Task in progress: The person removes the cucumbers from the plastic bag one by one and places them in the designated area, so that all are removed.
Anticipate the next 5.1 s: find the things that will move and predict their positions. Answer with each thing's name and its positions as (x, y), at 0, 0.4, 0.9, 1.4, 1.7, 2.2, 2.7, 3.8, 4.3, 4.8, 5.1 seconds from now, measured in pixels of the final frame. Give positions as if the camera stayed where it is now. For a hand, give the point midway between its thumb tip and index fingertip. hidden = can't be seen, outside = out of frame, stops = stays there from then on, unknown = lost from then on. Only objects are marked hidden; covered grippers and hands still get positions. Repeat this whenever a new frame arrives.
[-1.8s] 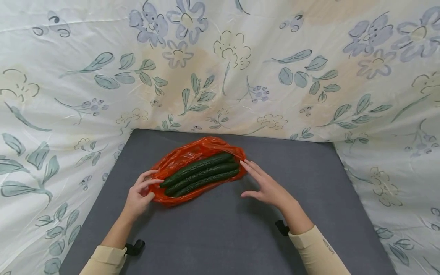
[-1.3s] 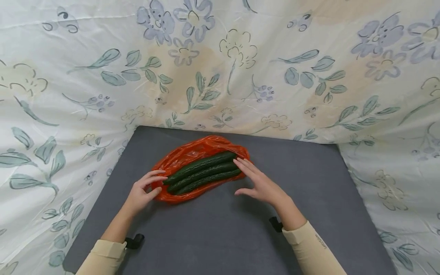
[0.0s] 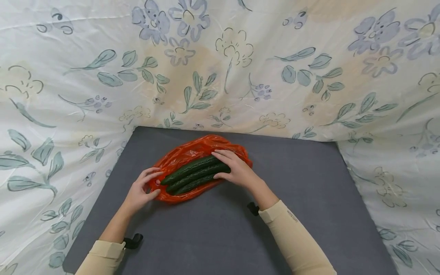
slender green cucumber: (197, 164) (197, 164) (197, 164) (197, 164) (197, 164) (198, 166) (200, 165) (209, 167) (221, 164) (229, 164) (233, 164)
right hand: (214, 165) (210, 165) (206, 164) (203, 163) (201, 164) (201, 165) (202, 167) (213, 168) (226, 165) (234, 166) (238, 166)

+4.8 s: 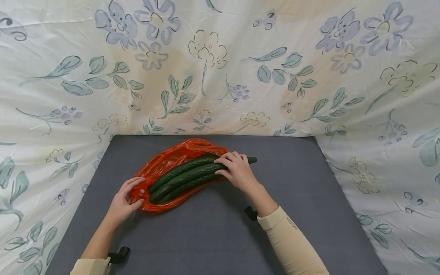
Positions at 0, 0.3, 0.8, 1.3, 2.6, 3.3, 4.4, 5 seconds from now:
slender green cucumber: (210, 167) (214, 167) (223, 165) (230, 164) (255, 160) (266, 154) (275, 148) (274, 149)
right hand: (216, 169) (220, 168) (228, 166) (235, 166) (260, 161) (269, 156) (277, 149) (276, 150)

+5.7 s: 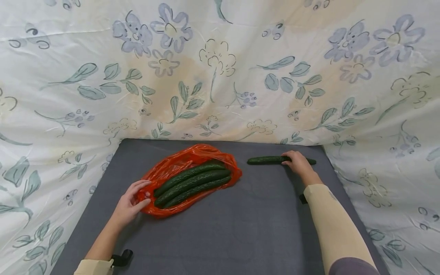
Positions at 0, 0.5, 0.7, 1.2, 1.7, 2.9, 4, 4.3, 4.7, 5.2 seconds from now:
right hand: (284, 161) (284, 160) (284, 157) (282, 153) (272, 153) (246, 159) (216, 167) (207, 170) (201, 173) (198, 177)

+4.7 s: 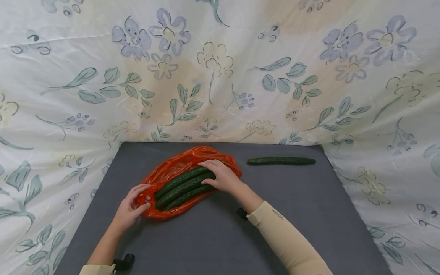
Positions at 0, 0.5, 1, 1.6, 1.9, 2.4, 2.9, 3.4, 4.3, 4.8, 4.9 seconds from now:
thick green cucumber: (192, 183) (192, 183) (192, 183) (192, 184) (191, 185) (190, 181) (195, 176) (207, 170) (236, 163) (252, 160) (255, 160)
right hand: (201, 174) (198, 178) (197, 183) (198, 184) (198, 184) (199, 180) (205, 176) (220, 170) (246, 165) (260, 162) (263, 162)

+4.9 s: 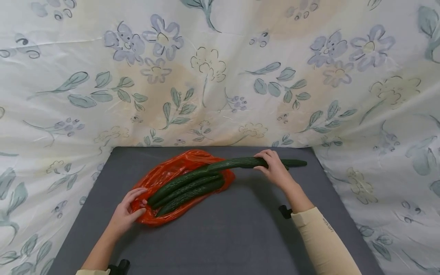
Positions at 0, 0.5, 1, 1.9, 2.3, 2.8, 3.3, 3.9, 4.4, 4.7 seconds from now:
thick green cucumber: (248, 162) (266, 161) (276, 163) (278, 167) stops
right hand: (256, 164) (271, 163) (283, 165) (284, 168) (283, 169) (282, 168) (282, 165) (273, 161) (262, 159) (255, 158)

